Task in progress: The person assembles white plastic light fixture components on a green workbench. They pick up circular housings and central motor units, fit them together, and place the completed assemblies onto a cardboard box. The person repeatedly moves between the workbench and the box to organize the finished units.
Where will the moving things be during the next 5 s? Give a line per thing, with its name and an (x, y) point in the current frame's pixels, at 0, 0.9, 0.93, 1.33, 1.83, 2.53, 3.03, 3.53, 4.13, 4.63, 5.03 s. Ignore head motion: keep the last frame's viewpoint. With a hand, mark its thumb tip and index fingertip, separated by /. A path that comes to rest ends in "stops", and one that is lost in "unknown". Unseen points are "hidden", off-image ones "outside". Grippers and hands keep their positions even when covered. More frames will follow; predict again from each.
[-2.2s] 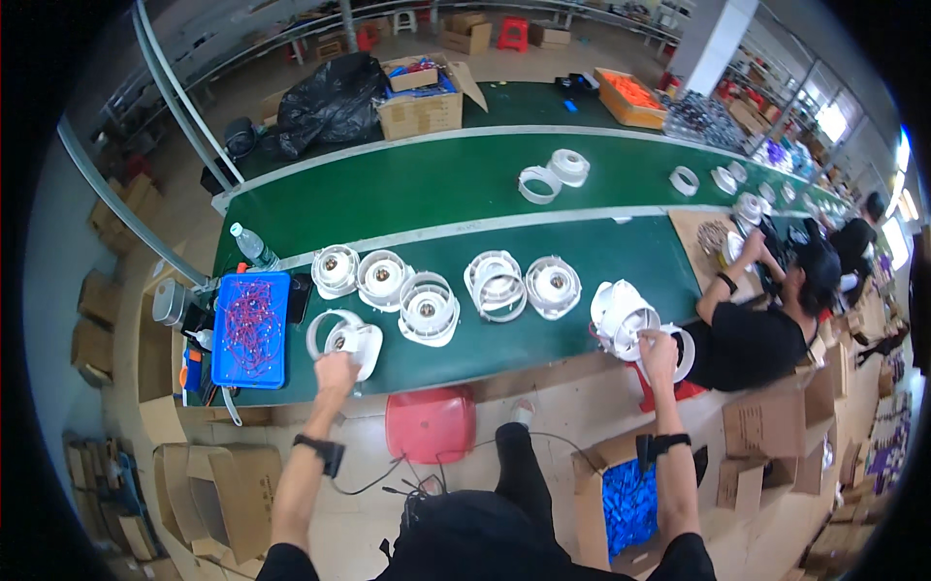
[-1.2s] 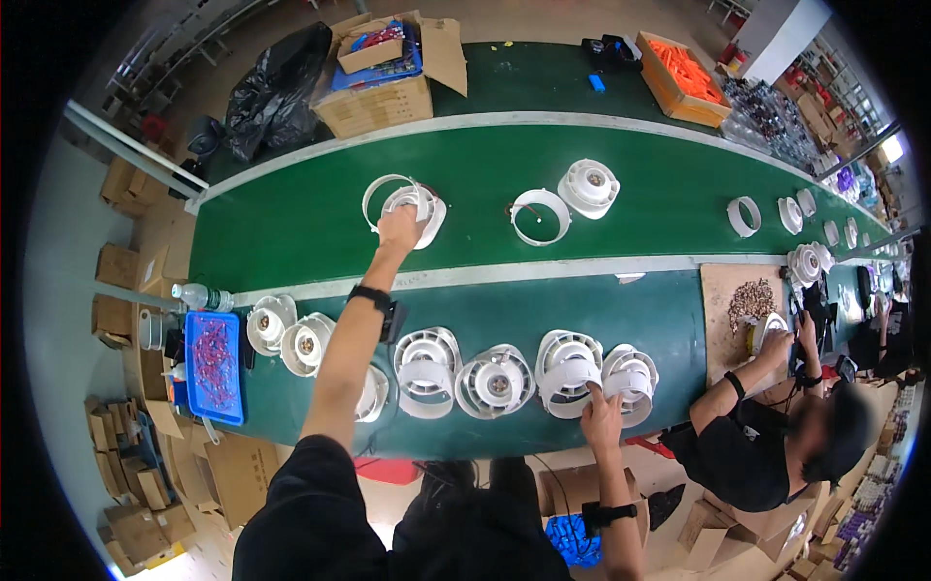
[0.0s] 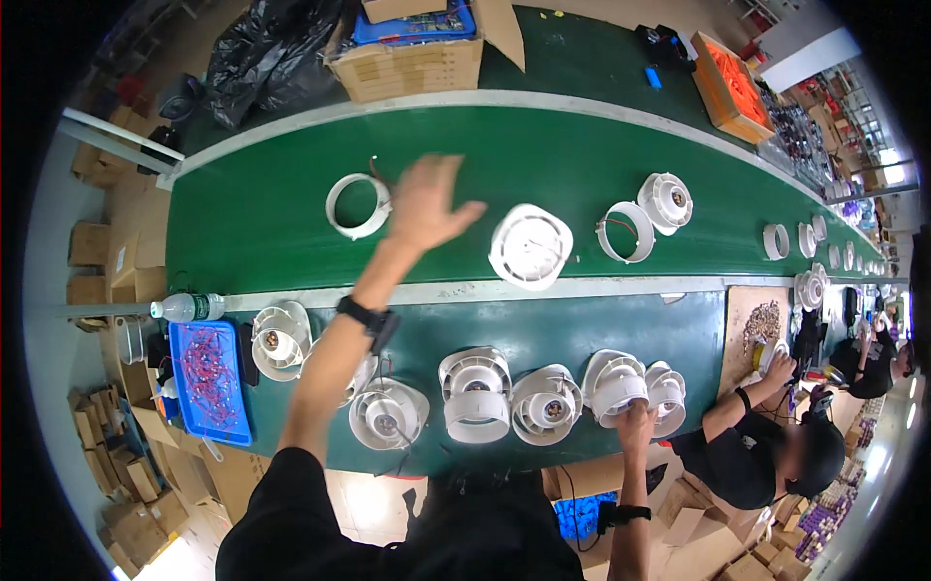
white motor housing: (531, 247) (444, 191) (448, 188) (609, 199) stops
white motor housing with ring: (614, 386) (606, 375) (606, 373) (579, 329) (561, 318) stops
white motor housing with ring: (662, 398) (659, 387) (658, 386) (642, 347) (623, 328) stops
white motor housing with ring: (476, 394) (476, 394) (476, 394) (476, 409) (434, 344) (430, 330) stops
left hand: (469, 212)/(452, 166) (466, 235)/(473, 220) (467, 233)/(474, 217) (487, 401)/(500, 374) (418, 306)/(422, 295) (515, 302)/(517, 273) (519, 430)/(527, 419) (556, 566)/(557, 561) outside outside outside
right hand: (628, 411)/(634, 399) (619, 397)/(624, 395) (619, 393)/(625, 391) (593, 349)/(601, 343) (593, 395)/(604, 384) (556, 403)/(545, 397) (553, 531)/(550, 525) (401, 561)/(399, 554) outside outside outside

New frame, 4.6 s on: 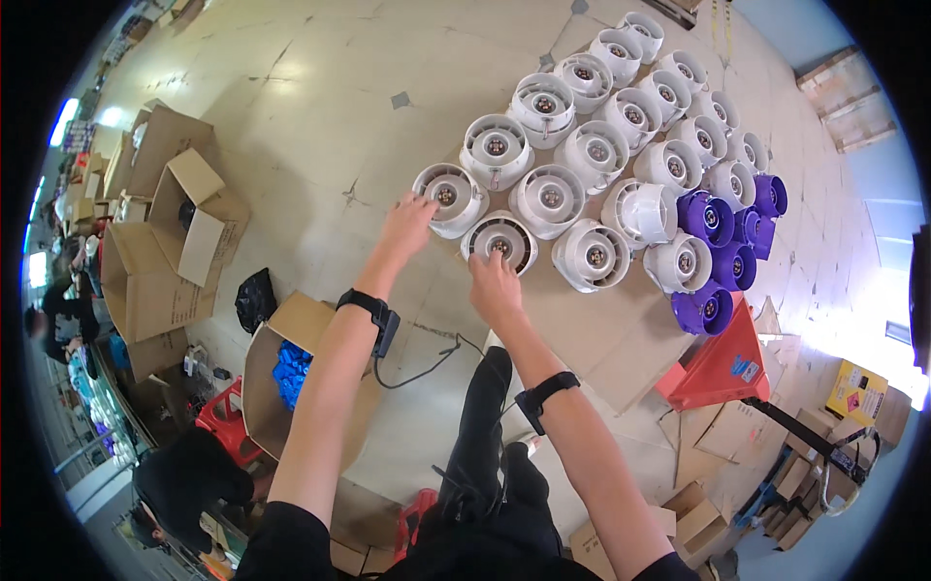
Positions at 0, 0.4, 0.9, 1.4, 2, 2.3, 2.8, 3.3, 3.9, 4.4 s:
white motor housing: (449, 199) (451, 200) (386, 260) (389, 495) outside outside outside stops
white plastic ring: (444, 192) (447, 194) (374, 245) (390, 513) outside outside outside outside outside outside
white motor housing: (499, 244) (501, 249) (513, 307) (523, 552) (337, 533) (314, 561) (309, 579) (308, 579) outside outside
white plastic ring: (499, 247) (501, 250) (515, 303) (530, 560) (311, 531) (288, 556) (290, 572) (304, 573) (297, 576) (296, 580)
left hand: (422, 225)/(435, 205) (437, 229)/(438, 228) (373, 289)/(364, 275) (506, 385)/(525, 368) outside outside outside outside outside outside
right hand: (479, 281)/(480, 265) (482, 288)/(480, 279) (499, 341)/(497, 344) (509, 549)/(512, 545) (330, 532)/(324, 527) (306, 558)/(298, 552) (306, 580)/(301, 577) outside outside (307, 569)/(305, 564)

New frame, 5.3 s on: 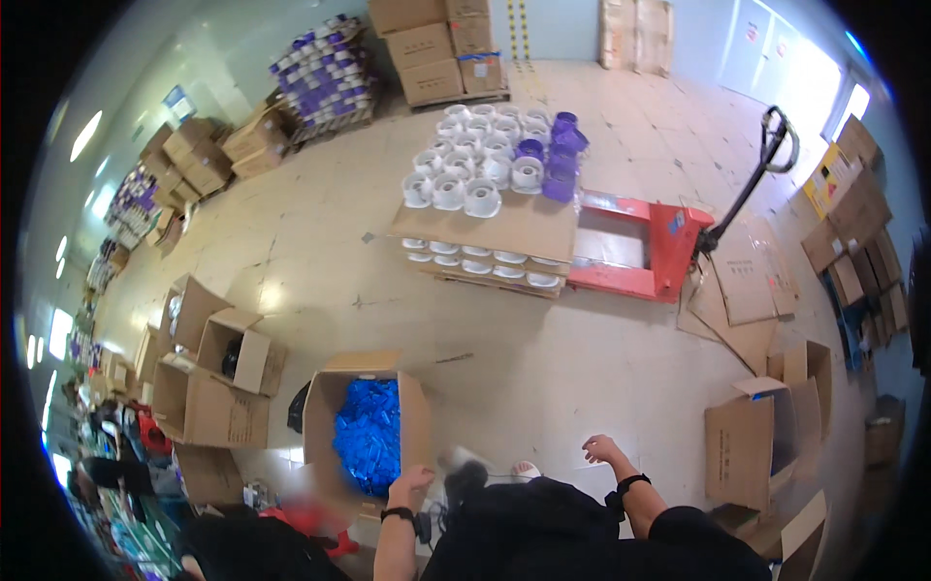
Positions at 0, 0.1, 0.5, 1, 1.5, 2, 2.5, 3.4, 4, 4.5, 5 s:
white motor housing with ring: (448, 192) (448, 192) (448, 192) (458, 190) (459, 215) (468, 254) (638, 386) outside outside stops
white motor housing: (482, 198) (482, 198) (482, 198) (491, 202) (500, 230) (568, 362) (531, 521) outside outside stops
white plastic ring: (482, 192) (482, 192) (482, 192) (491, 196) (498, 222) (585, 359) (523, 545) outside outside stops
left hand: (432, 476)/(434, 475) (441, 450)/(443, 449) (441, 321)/(444, 318) (458, 214)/(461, 208) (458, 235)/(455, 237) (479, 257)/(483, 259) (631, 381)/(636, 379) outside (657, 572)/(653, 572) (588, 554)/(585, 556) outside
right hand: (587, 446)/(583, 449) (594, 445)/(590, 448) (547, 300)/(544, 297) (489, 224)/(489, 222) (488, 245)/(489, 246) (556, 356)/(566, 359) (541, 521)/(538, 528) outside (528, 550)/(525, 549) (598, 322)/(601, 323) (579, 343)/(578, 346)

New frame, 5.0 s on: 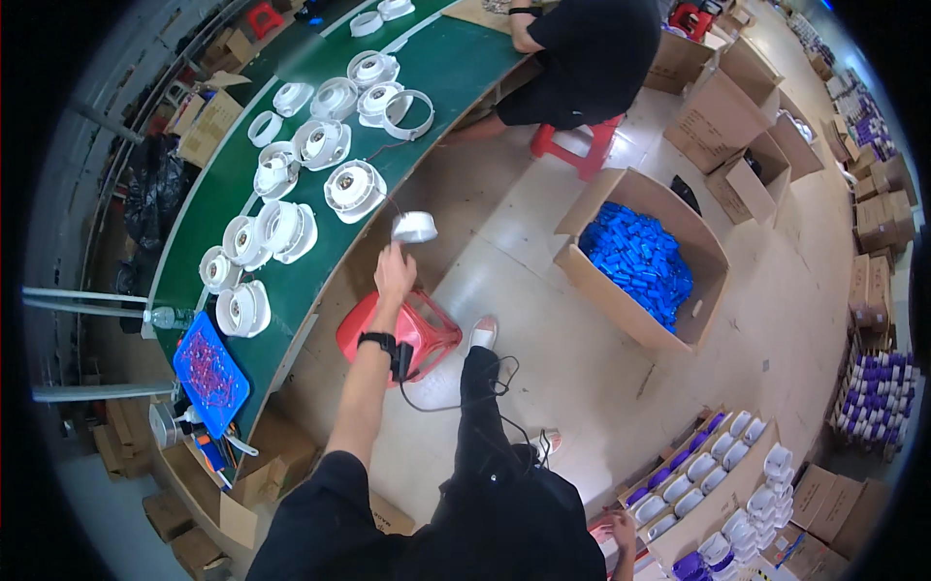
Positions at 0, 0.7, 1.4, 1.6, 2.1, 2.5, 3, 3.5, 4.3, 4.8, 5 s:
white motor housing: (355, 190) (355, 190) (357, 202) (352, 193) (347, 182) (355, 177) (344, 175) (352, 190) (218, 186) (235, 204) (235, 204)
white plastic ring: (413, 227) (444, 224) (346, 169) (350, 155) (351, 143) (356, 135) (316, 163) (335, 171) (194, 179) (192, 236) (185, 246)
left hand: (410, 260)/(400, 248) (418, 209)/(425, 213) (353, 180)/(325, 194) (357, 167)/(329, 184) (356, 200)/(330, 200) (361, 162)/(362, 131) (333, 185)/(332, 178) (360, 207)/(359, 208) (222, 188)/(214, 191) (223, 242)/(209, 242) (222, 216)/(209, 213)
right hand: (610, 514)/(606, 509) (594, 443)/(589, 441) (593, 358)/(586, 356) (612, 327)/(605, 326) (595, 446)/(590, 442) (602, 453)/(598, 448) (608, 416)/(601, 413) (623, 327)/(614, 327) (582, 233)/(577, 238) (587, 240)/(582, 246) (579, 243)/(576, 253)

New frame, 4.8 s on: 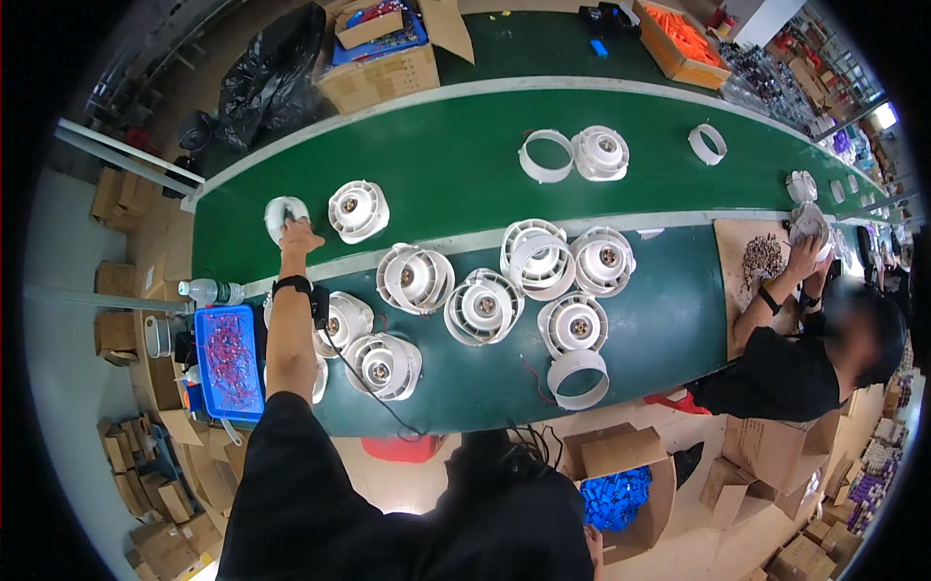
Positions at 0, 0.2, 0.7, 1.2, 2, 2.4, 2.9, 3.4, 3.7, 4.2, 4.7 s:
white plastic ring: (287, 219) (378, 183) stops
left hand: (320, 245)/(304, 220) (334, 223)/(323, 201) (548, 409)/(546, 408) (560, 506)/(564, 499) outside outside outside outside outside outside outside
right hand: (584, 528)/(579, 524) (578, 527)/(571, 525) (516, 559)/(515, 551) (403, 556)/(404, 549) outside outside outside stops

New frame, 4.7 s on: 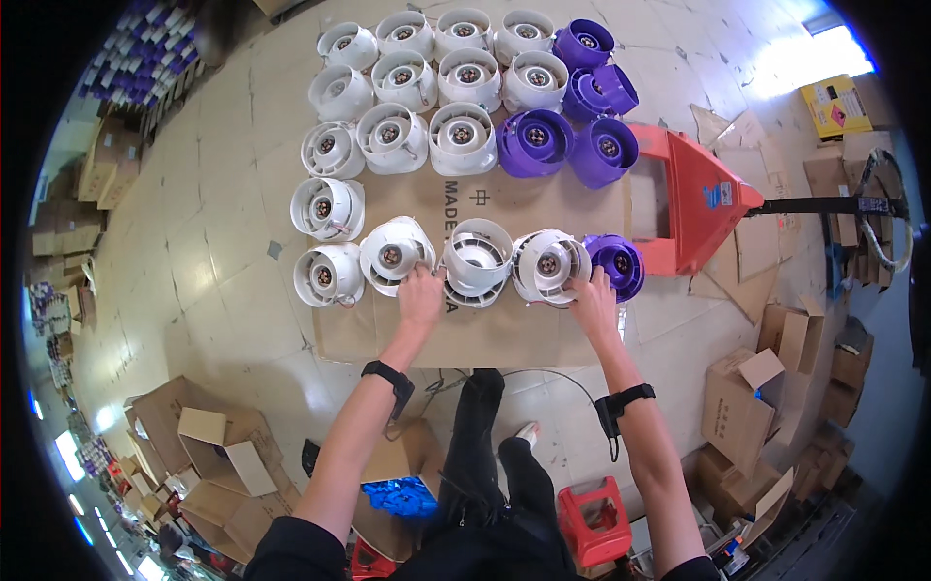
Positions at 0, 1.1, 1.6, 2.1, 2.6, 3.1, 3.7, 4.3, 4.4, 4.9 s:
white motor housing with ring: (397, 256) (367, 276) (533, 382) (664, 455) outside outside outside outside stops
white motor housing: (474, 273) (442, 293) (511, 470) (551, 564) outside outside outside outside stops
white plastic ring: (479, 253) (461, 228) (461, 228) hidden hidden hidden hidden hidden hidden hidden
white motor housing with ring: (551, 267) (630, 365) (613, 492) (526, 546) outside outside outside outside outside hidden
purple motor housing: (614, 267) (679, 388) (620, 529) (498, 575) outside outside outside outside outside hidden
left hand: (434, 278)/(439, 268) (410, 318)/(405, 304) (426, 287)/(424, 266) (647, 476)/(660, 458) outside outside outside outside outside (500, 543)/(498, 537)
right hand: (575, 299)/(570, 286) (627, 395)/(631, 381) (583, 505)/(592, 499) (501, 543)/(505, 541) outside outside outside outside outside outside

